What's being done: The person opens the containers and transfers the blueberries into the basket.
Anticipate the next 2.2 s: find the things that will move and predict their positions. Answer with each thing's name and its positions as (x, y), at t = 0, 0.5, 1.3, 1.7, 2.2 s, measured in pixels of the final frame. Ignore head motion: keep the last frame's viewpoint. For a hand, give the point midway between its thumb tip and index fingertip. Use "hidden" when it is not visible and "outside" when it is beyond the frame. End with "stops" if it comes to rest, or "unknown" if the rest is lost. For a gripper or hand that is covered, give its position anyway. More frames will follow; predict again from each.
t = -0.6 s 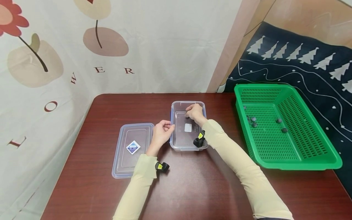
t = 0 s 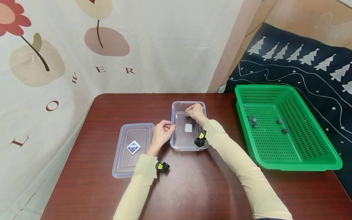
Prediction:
dark blueberry: (186, 114) (191, 103) (237, 97) (263, 100) (273, 108)
right hand: (181, 114) (186, 103) (232, 94) (258, 98) (268, 105)

